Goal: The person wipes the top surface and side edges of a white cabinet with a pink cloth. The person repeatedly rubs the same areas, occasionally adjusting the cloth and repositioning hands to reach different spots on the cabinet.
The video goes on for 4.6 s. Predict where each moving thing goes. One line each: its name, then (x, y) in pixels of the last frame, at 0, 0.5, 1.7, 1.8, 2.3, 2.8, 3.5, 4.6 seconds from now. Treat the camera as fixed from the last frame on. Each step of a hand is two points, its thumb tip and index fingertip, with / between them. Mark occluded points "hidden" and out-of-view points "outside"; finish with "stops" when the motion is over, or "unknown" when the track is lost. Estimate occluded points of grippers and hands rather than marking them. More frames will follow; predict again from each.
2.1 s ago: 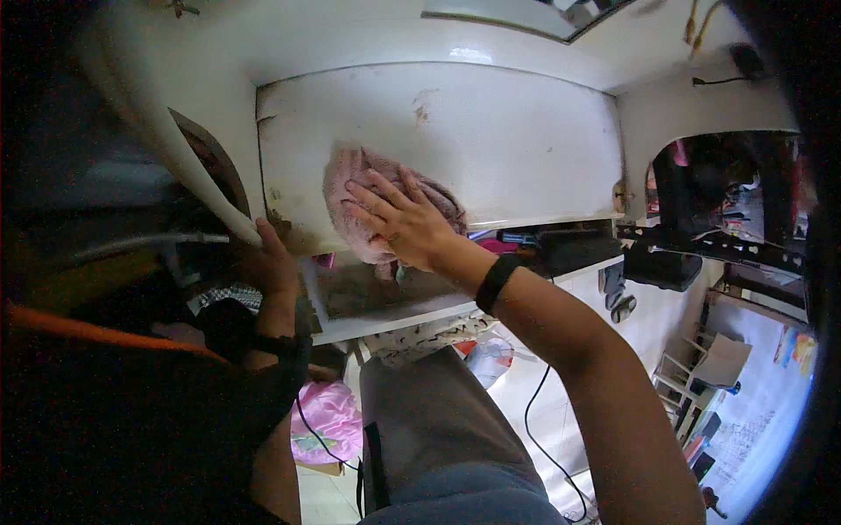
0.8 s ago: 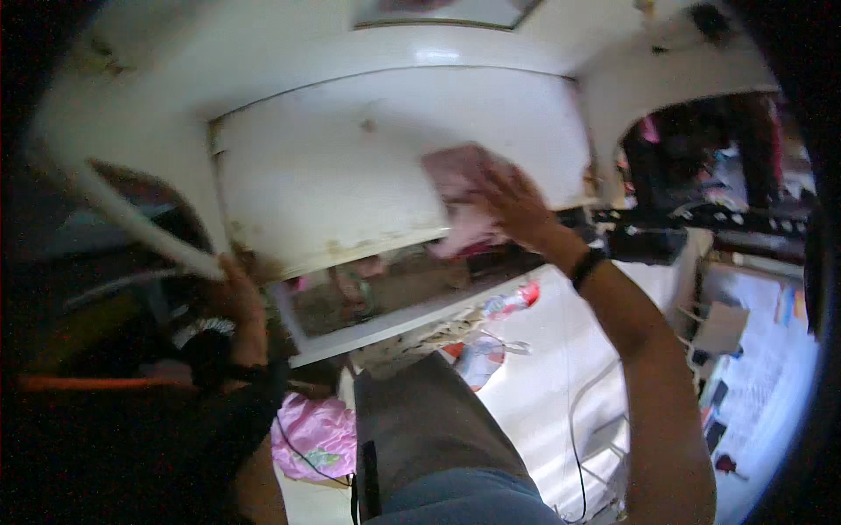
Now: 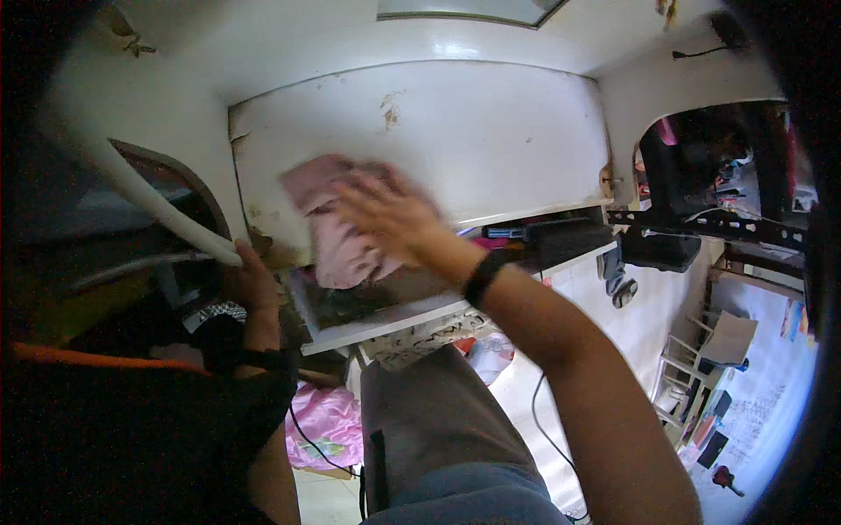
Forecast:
pink cloth: (344, 217) (461, 192) (521, 174) (525, 175) (537, 178) (550, 178) (513, 185) (551, 164)
bundle of white hoses: (147, 199) (169, 162) (224, 172) (214, 171) (548, 201) stops
left hand: (238, 239)/(231, 251) (228, 243)/(226, 258) (211, 245)/(212, 267) (214, 248)/(197, 268) (212, 258)/(192, 258) (549, 213)/(574, 194) (515, 196)/(527, 183) (569, 182)/(580, 169)
right hand: (362, 241)/(337, 207) (443, 213)/(431, 176) (524, 219)/(506, 185) (518, 217)/(505, 183) (531, 243)/(549, 208) (551, 280)/(583, 259) (563, 226)/(595, 235) (546, 364)/(573, 363)

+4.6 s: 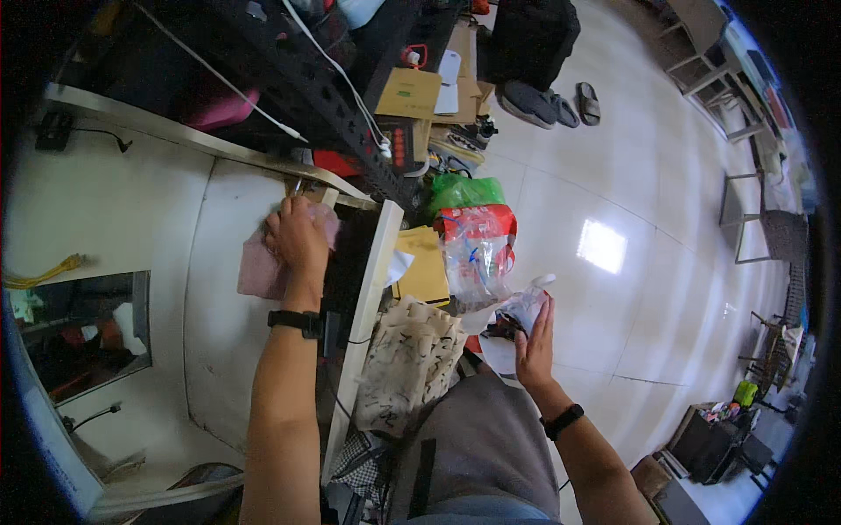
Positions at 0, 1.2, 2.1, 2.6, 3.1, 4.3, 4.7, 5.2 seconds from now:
pink cloth: (279, 249) (285, 248) (282, 249) (286, 241) (285, 237) (285, 432) (275, 411) (273, 415)
left hand: (314, 220)/(303, 202) (309, 234)/(296, 225) (311, 213)/(292, 210) (324, 208)/(315, 190) (322, 200)/(307, 194) (276, 426)/(265, 428) (283, 390)/(270, 391) (276, 397)/(260, 399)
right hand: (515, 333)/(545, 300) (495, 332)/(524, 299) (467, 325)/(495, 291) (498, 328)/(526, 296) (505, 330)/(533, 301) (477, 341)/(497, 306) (449, 363)/(465, 328) (418, 361)/(428, 322)

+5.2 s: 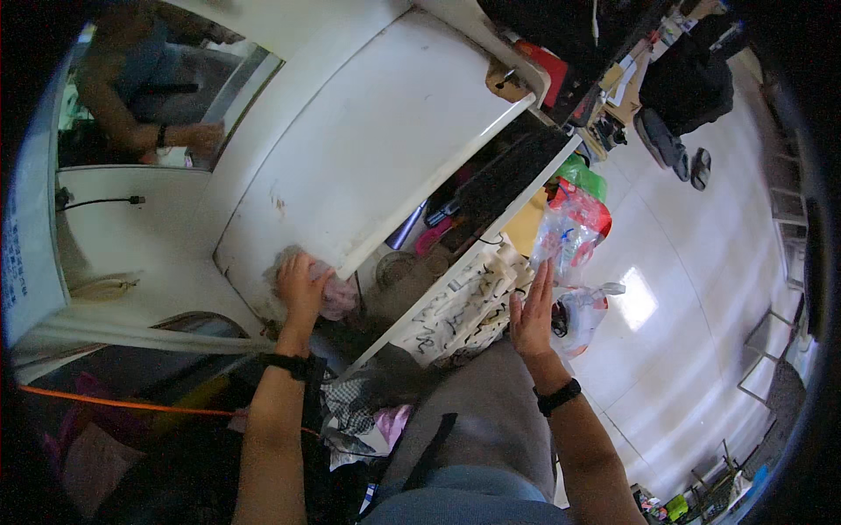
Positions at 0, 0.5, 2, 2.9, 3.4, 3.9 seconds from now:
pink cloth: (319, 287) (320, 290) (404, 209) (428, 113) (330, 174) (395, 111)
left hand: (333, 270)/(313, 264) (336, 274)/(317, 267) (284, 262)/(262, 252) (293, 261)/(268, 252) stops
right hand: (513, 295)/(544, 262) (504, 274)/(532, 236) (403, 198)/(411, 192) (408, 93)/(410, 84) (295, 187)/(294, 181) (375, 98)/(389, 88)

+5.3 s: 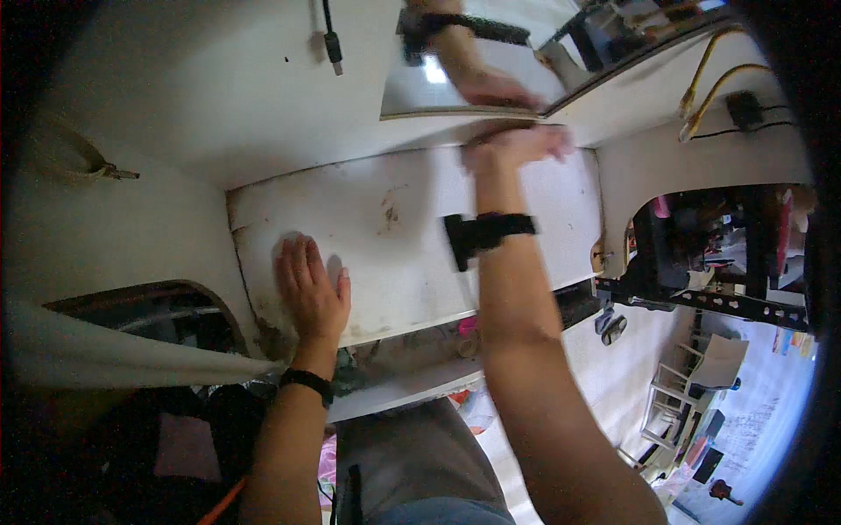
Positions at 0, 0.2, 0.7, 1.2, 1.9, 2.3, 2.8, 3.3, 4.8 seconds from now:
pink cloth: (523, 142) (358, 163) (556, 147) (597, 107) (601, 138) (618, 119) (580, 171) (377, 185) (307, 312)
left hand: (341, 270)/(311, 240) (337, 269)/(307, 240) (337, 270)/(309, 240) (334, 272)/(308, 240) (333, 271)/(306, 241) (333, 270)/(307, 239) (330, 270)/(308, 239) (324, 269)/(306, 239) (363, 372)/(372, 355)
right hand: (519, 162)/(532, 141) (361, 141)/(400, 136) (600, 115)/(616, 115) (555, 118)/(574, 86) (579, 124)/(620, 120) (623, 98)/(655, 104) (556, 147)/(577, 145) (395, 218)/(377, 198) (321, 339)/(310, 334)

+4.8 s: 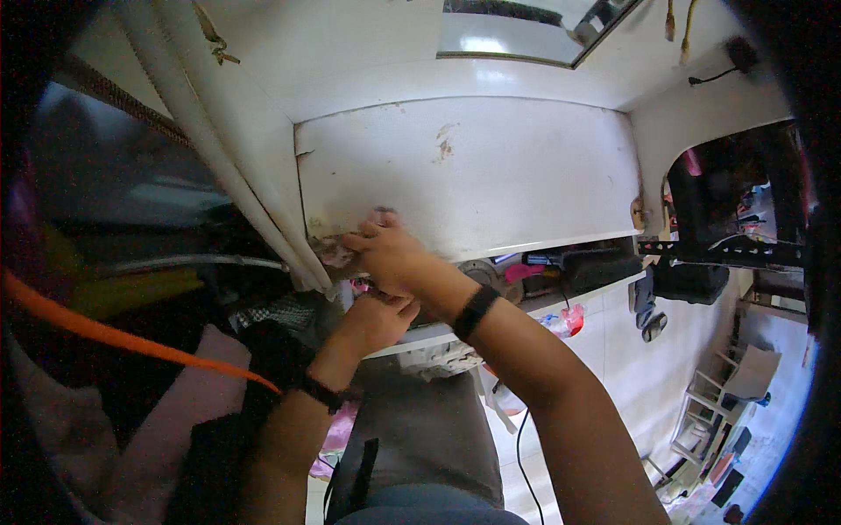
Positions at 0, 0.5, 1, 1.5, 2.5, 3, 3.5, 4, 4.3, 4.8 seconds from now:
pink cloth: (357, 243) (390, 236) (400, 264) (394, 265) (350, 255) (478, 232) (424, 252) (438, 251) (381, 253) (389, 258)
bundle of white hoses: (210, 151) (255, 174) (200, 195) (207, 195) (215, 187) (230, 186) (237, 186) (263, 191) (265, 195) (256, 203)
left hand: (407, 307)/(418, 289) (320, 253)/(282, 238) (300, 274)/(295, 267) (295, 271)/(289, 260) (295, 259)/(274, 248) (300, 257)/(282, 245) (294, 235)/(276, 229) (299, 226)/(278, 226) (302, 226)/(279, 227) (305, 226)/(285, 224)
right hand: (369, 270)/(358, 265) (341, 257)/(333, 242) (412, 290)/(394, 271) (413, 290)/(395, 281) (351, 286)/(345, 271) (477, 268)/(461, 247) (440, 248)/(430, 245) (449, 252)/(433, 243) (389, 242)/(373, 236) (396, 251)/(374, 244)

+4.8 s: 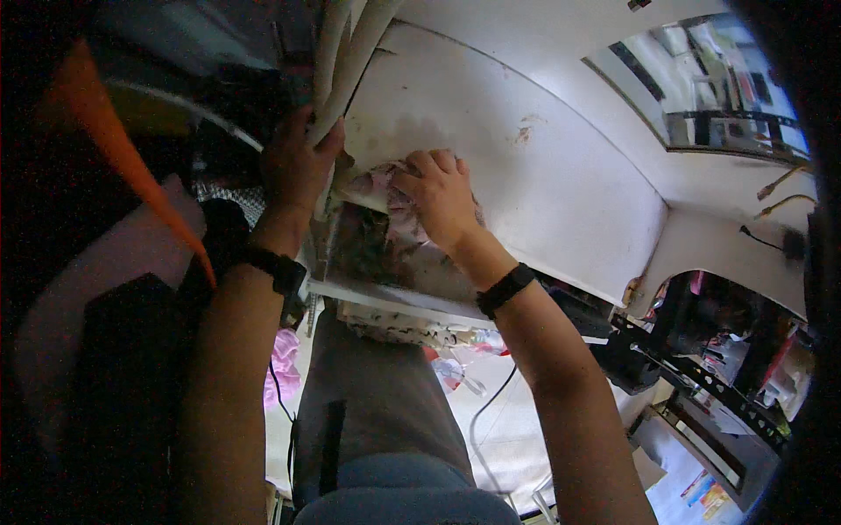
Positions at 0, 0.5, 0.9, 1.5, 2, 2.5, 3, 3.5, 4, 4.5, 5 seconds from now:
pink cloth: (405, 203) (395, 190) (594, 257) (399, 203) (332, 265) (319, 258) (320, 277) (318, 244) (317, 271) (317, 236) (316, 243)
bundle of white hoses: (344, 59) (345, 62) (339, 63) (340, 59) (340, 63) (334, 60) (337, 51) (321, 40) (330, 45) (309, 33) (318, 35)
right hand: (415, 199)/(397, 181) (390, 188)/(385, 160) (603, 233)/(606, 222) (406, 232)/(402, 207) (321, 267)/(344, 235) (328, 243)/(342, 235) (333, 277)/(339, 258) (330, 232)/(339, 223) (326, 275)/(332, 260) (329, 226)/(342, 214) (320, 250)/(328, 239)

